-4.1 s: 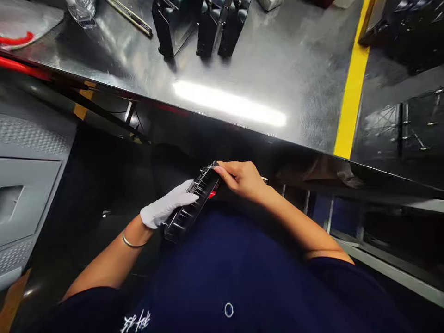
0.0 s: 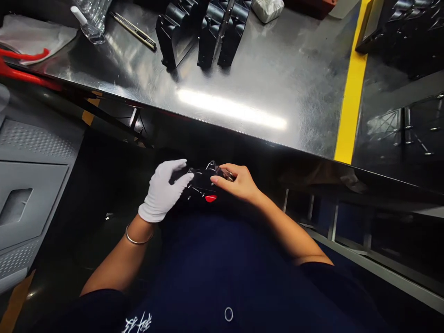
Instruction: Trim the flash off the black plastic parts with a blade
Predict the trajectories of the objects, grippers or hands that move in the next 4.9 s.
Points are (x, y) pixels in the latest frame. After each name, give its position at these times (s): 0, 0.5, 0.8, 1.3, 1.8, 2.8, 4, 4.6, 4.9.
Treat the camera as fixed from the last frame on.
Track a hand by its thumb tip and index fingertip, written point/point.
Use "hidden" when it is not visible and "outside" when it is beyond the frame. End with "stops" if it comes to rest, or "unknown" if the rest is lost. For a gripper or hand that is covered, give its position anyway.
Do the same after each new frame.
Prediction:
black ribbed plastic part: (204, 181) (187, 179) (189, 180) (191, 186) (189, 182) (186, 185) (197, 183) (185, 178) (185, 178)
slim metal trimming knife: (228, 174) (225, 179) (224, 175) (235, 178) (228, 185) (230, 195) (247, 173) (230, 180) (229, 178)
left hand: (190, 178)/(184, 164) (187, 173)/(193, 169) (188, 175)/(194, 171) (192, 184)/(198, 175) (193, 185)/(196, 178) (194, 187)/(197, 181) unknown
right hand: (213, 180)/(216, 176) (222, 169)/(215, 169) (216, 174)/(210, 169) (227, 174)/(227, 177) (219, 182)/(218, 184) (212, 211)/(226, 198) (228, 183)/(223, 167) (213, 176)/(212, 180) (210, 175)/(211, 179)

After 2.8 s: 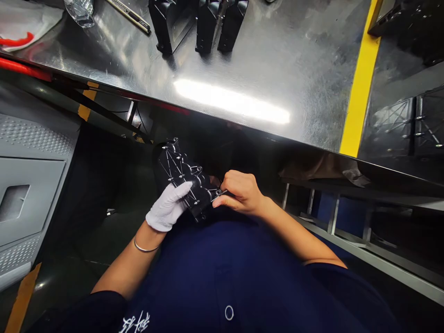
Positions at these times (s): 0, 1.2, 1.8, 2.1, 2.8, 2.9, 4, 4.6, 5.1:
black ribbed plastic part: (185, 179) (196, 177) (184, 173) (185, 173) (181, 175) (181, 175) (195, 187) (179, 172) (185, 172)
slim metal trimming knife: (230, 190) (248, 167) (230, 174) (229, 171) (226, 186) (229, 184) (245, 163) (226, 160) (221, 173)
right hand: (212, 206)/(226, 192) (229, 177)/(223, 161) (213, 170)/(213, 174) (210, 168)/(211, 173) (204, 211)/(218, 189) (205, 205)/(224, 186) (219, 182)/(223, 178) (218, 156)/(221, 172) (208, 167)/(206, 175)

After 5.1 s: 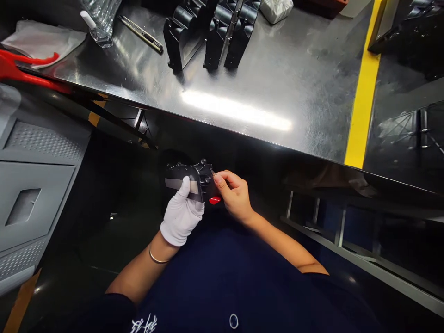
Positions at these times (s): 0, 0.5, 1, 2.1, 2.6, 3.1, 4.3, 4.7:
black ribbed plastic part: (190, 180) (193, 184) (190, 185) (180, 183) hidden hidden (192, 184) (193, 184)
slim metal trimming knife: (225, 183) (234, 186) (235, 187) (234, 180) (228, 193) (235, 176) (246, 181) (246, 179)
left hand: (187, 182)/(192, 169) (186, 184)/(186, 178) (187, 184)/(187, 178) (181, 191)/(185, 175) unknown
right hand: (214, 178)/(211, 184) (222, 185)/(219, 186) (222, 186)/(218, 186) (225, 172)/(221, 179) (215, 192)/(215, 199) (222, 175)/(222, 170) (219, 218)/(233, 191) (217, 210)/(235, 187)

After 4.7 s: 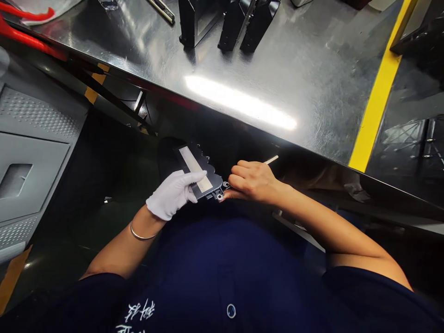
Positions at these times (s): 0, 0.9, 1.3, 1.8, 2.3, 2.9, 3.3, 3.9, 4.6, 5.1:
black ribbed plastic part: (196, 172) (201, 177) (216, 173) (212, 196) (212, 197) (214, 197) (212, 199) (211, 197) (214, 198) (211, 191)
slim metal trimming knife: (252, 171) (247, 186) (246, 179) (241, 185) (238, 177) (239, 187) (238, 188) (239, 189) (241, 192) (241, 186)
left hand: (207, 173)/(207, 180) (203, 174)/(212, 175) (204, 173)/(205, 171) (214, 179)/(206, 187) (212, 182)/(206, 188) (210, 181)/(204, 187) (210, 181)/(205, 187) (208, 177)/(204, 184) (211, 180)/(205, 184) (209, 170)/(203, 179)
right hand: (220, 199)/(239, 179) (222, 205)/(214, 186) (219, 184)/(223, 159) (226, 184)/(219, 181) (228, 175)/(226, 181) (227, 183)/(229, 194) (228, 187)/(228, 195) (231, 188)/(228, 194) (231, 207)/(232, 200) (220, 201)/(235, 187)

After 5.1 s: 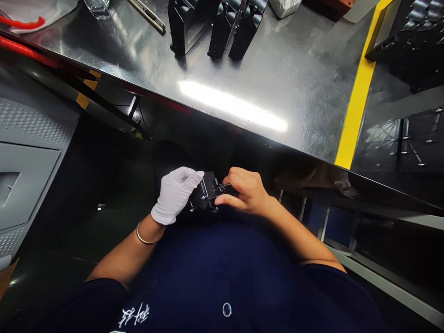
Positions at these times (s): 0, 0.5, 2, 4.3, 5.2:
black ribbed plastic part: (205, 192) (204, 187) (204, 188) (270, 20) (270, 20)
slim metal trimming knife: (234, 187) (234, 190) (234, 190) outside (278, 130)
black ribbed plastic part: hidden hidden hidden outside (225, 148)
right hand: (214, 202)/(229, 188) (221, 192)/(227, 195) (222, 191)/(228, 200) outside (259, 111)/(258, 119)

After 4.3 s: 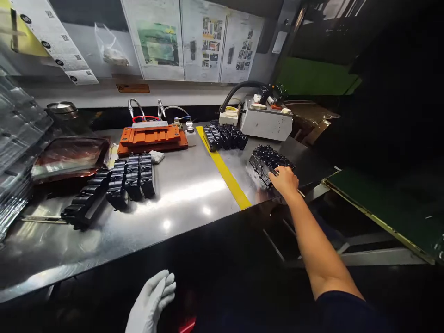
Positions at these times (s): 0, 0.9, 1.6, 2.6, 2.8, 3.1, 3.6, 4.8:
slim metal trimming knife: (290, 185) (187, 223) (183, 217) (185, 224) (181, 226) (185, 235) (185, 232) (188, 246)
black ribbed plastic part: (264, 173) (151, 275) (149, 278) (150, 278) (148, 279) (149, 278) stops
right hand: (270, 169)/(279, 174) (164, 224)/(172, 223) (159, 228)/(171, 225) (161, 230)/(172, 228) (161, 234)/(172, 232) (165, 250)/(175, 245) (161, 249)/(176, 242) (166, 253)/(178, 250)

